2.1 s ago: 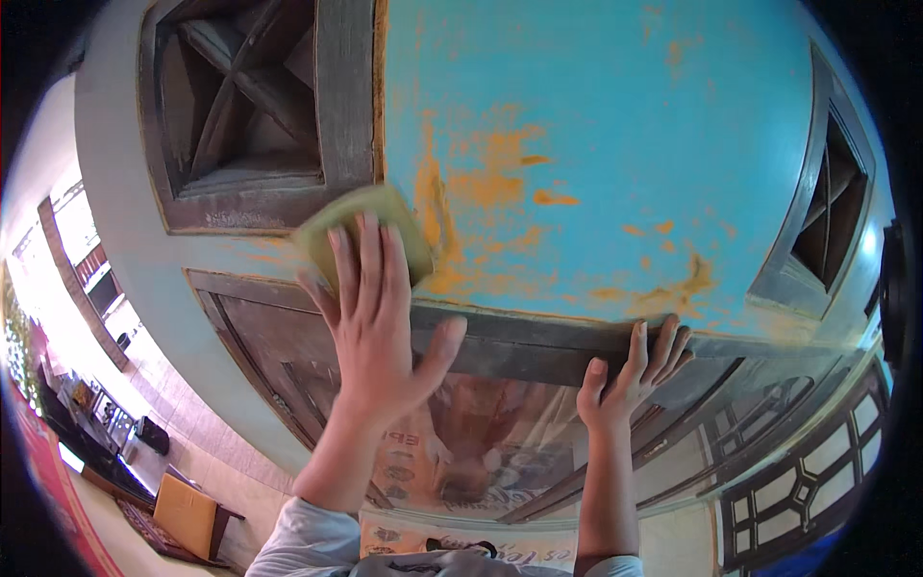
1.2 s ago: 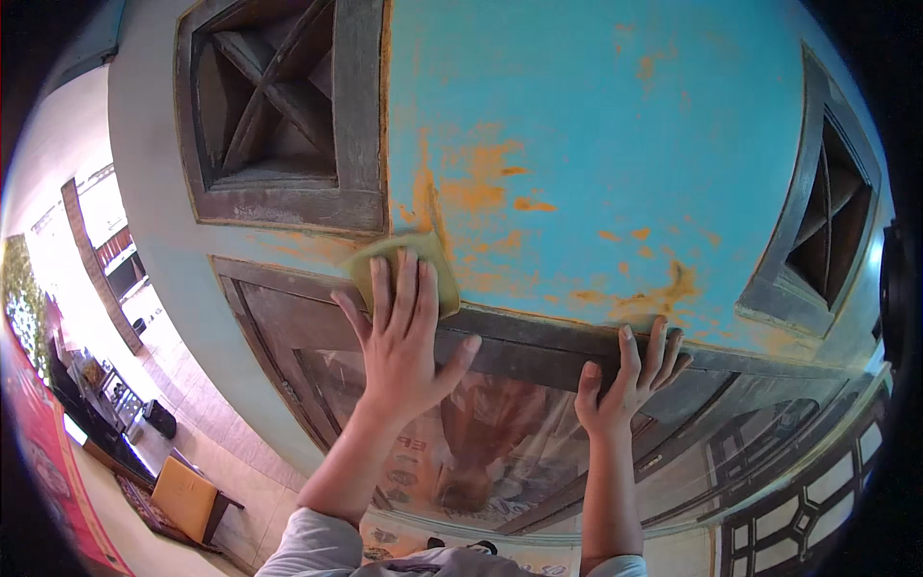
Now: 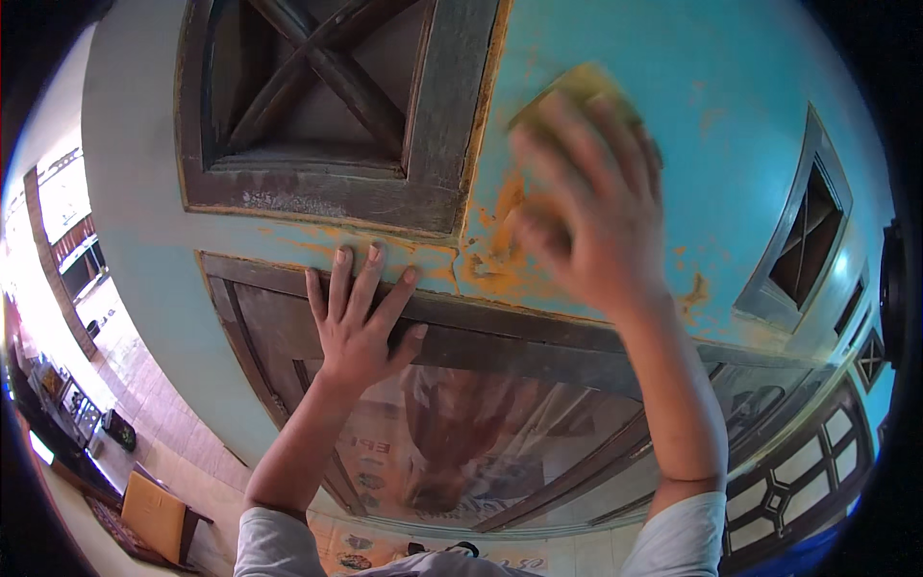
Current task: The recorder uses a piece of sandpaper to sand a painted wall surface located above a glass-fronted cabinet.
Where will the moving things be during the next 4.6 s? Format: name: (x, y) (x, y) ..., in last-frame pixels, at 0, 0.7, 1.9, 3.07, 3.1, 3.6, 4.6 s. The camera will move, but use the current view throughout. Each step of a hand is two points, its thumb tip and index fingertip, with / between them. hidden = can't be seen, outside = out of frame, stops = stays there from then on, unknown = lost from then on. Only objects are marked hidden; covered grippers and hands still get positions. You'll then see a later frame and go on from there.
olive-yellow sandpaper sheet: (581, 123) (600, 94) (510, 269) (574, 308) (591, 305) (662, 317) (718, 298)
left hand: (417, 321)/(411, 271) (417, 324)/(405, 271) (417, 322)/(410, 274) (448, 337)/(439, 277) (448, 339)/(439, 279) (471, 354)/(468, 298) (571, 359)/(582, 300)
right hand: (532, 209)/(528, 138) (524, 217)/(525, 132) (476, 329)/(468, 275) (523, 349)/(544, 301) (532, 351)/(553, 302) (579, 345)/(618, 300) (648, 332)/(685, 287)

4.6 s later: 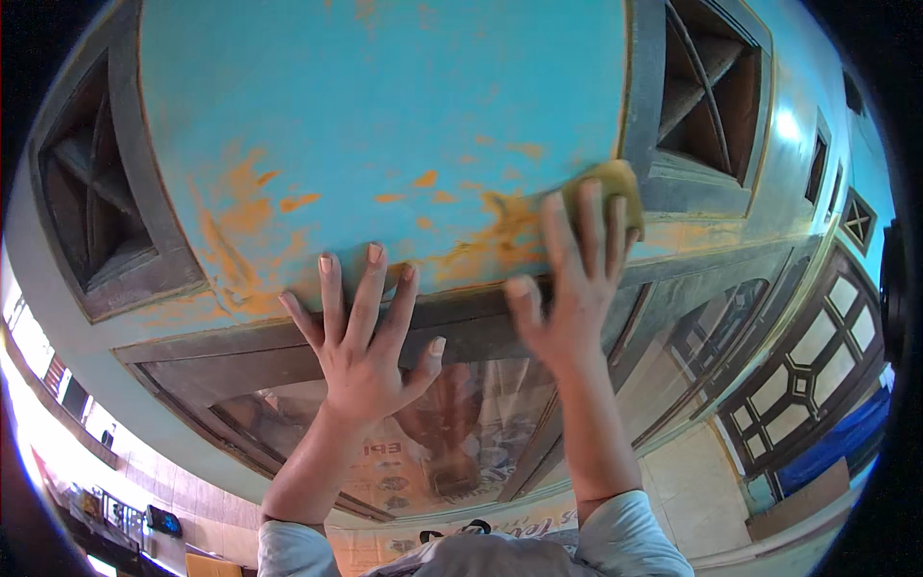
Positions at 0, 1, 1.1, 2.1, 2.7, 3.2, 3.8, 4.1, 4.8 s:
olive-yellow sandpaper sheet: (594, 208) (665, 257) (697, 241) outside outside outside outside outside (427, 152)
left hand: (430, 337)/(410, 272) (502, 264)/(503, 196) (520, 264)/(508, 194) (298, 28)/outside (288, 23)/outside unknown
right hand: (506, 282)/(540, 210) (621, 293)/(644, 251) (642, 279)/(663, 238) (454, 124)/(448, 22) (390, 70)/outside outside (340, 98)/(307, 5) (379, 17)/outside (418, 247)/(379, 181)

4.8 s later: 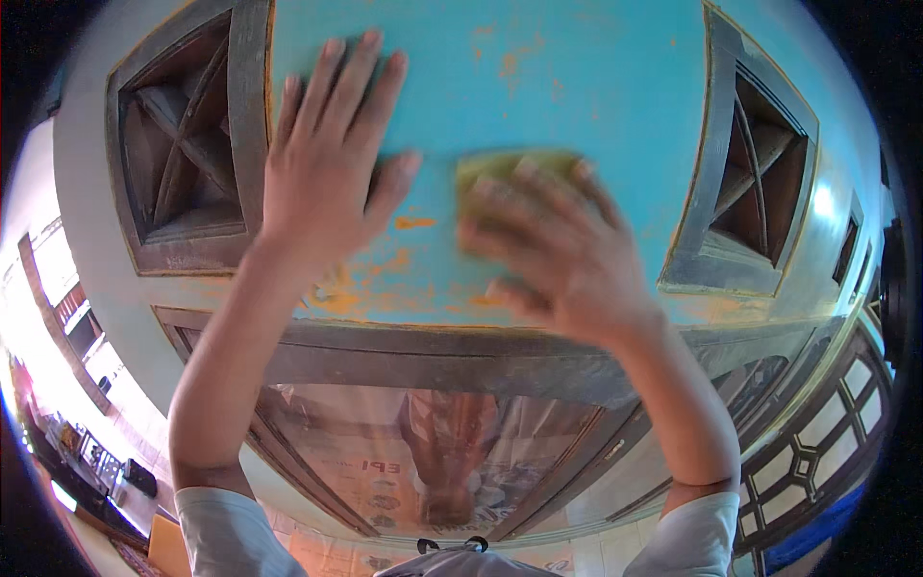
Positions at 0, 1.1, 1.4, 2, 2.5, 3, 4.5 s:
olive-yellow sandpaper sheet: (522, 199) (536, 238) (616, 272) (603, 301) (692, 318) (731, 307) (551, 7)
left hand: (404, 145)/(399, 51) (382, 334)/(346, 282) (382, 346)/(355, 293) (443, 348)/(432, 291) (536, 370)/(540, 315) (616, 377)/(637, 319) outside
right hand: (496, 283)/(476, 216) (484, 306)/(502, 241) (533, 320)/(555, 264) (536, 366)/(564, 302) (641, 354)/(663, 305) (675, 348)/(698, 300) (523, 84)/outside

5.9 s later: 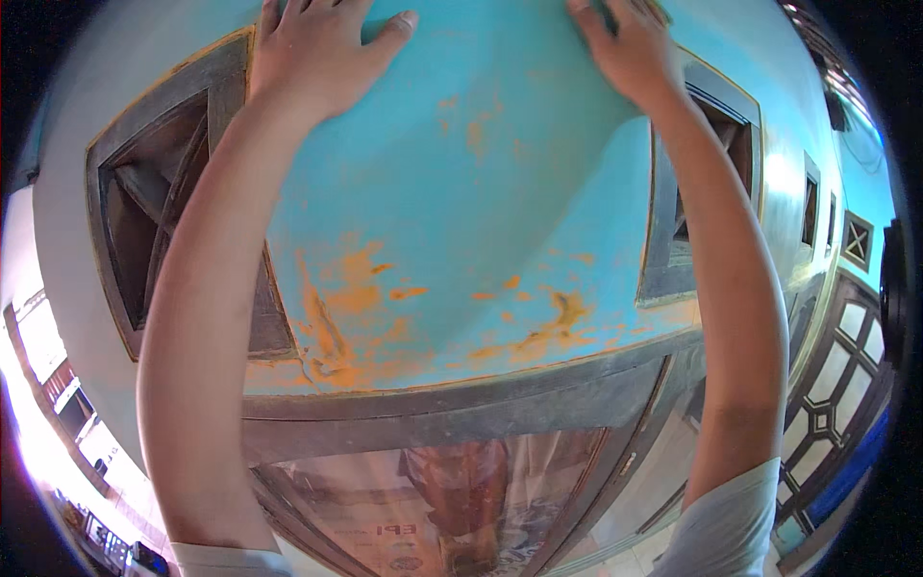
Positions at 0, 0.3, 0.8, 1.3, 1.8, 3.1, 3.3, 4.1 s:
olive-yellow sandpaper sheet: (652, 10) (638, 38) (608, 94) (572, 159) (544, 67) (467, 229) (503, 123) (426, 74)
left hand: (398, 15)/outside (395, 1)/outside (375, 6)/outside (417, 57)/outside unknown
right hand: (573, 11)/outside outside (519, 8)/outside (561, 250)/(539, 167) (517, 150)/(506, 56) (459, 310)/(424, 237) (501, 205)/(461, 146) (382, 155)/(365, 90)

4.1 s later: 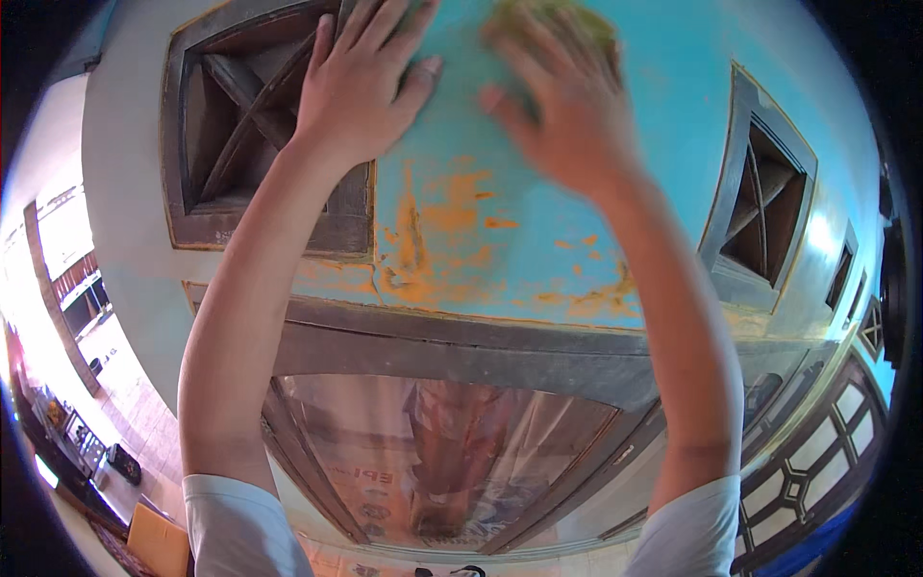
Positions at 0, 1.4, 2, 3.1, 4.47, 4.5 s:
olive-yellow sandpaper sheet: (552, 40) (434, 189) (482, 192) (593, 330) (683, 344) (705, 335)
left hand: (422, 58)/outside (355, 268)/(353, 206) (349, 304)/(337, 243) (461, 368)/(455, 311) (635, 316)/(643, 262) (633, 316)/(642, 261)
right hand: (495, 98)/(492, 37) (415, 280)/(390, 221) (452, 276)/(446, 219) (559, 371)/(585, 326) (661, 375)/(679, 337) (677, 371)/(692, 335)

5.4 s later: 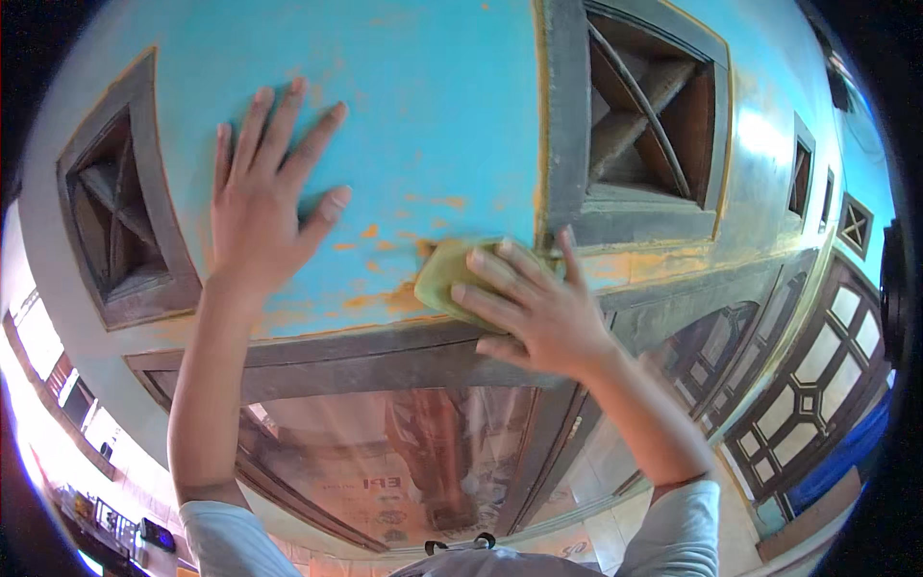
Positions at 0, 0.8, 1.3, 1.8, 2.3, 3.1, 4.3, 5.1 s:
olive-yellow sandpaper sheet: (476, 281) (351, 188) (281, 86) (236, 79) (315, 132) (283, 23) (485, 85) hidden
left hand: (334, 186)/(341, 112) (398, 300)/(422, 200) (327, 159)/(324, 69) (335, 158)/(324, 55) (365, 230)/(386, 136) (369, 146)/(396, 56) (482, 187)/(533, 108) outside
right hand: (484, 336)/(463, 274) (436, 261)/(420, 247) (470, 198)/(465, 146) (470, 193)/(470, 139) (469, 194)/(475, 135) (506, 180)/(504, 124) (581, 192)/(601, 136) (499, 217)/(506, 161)

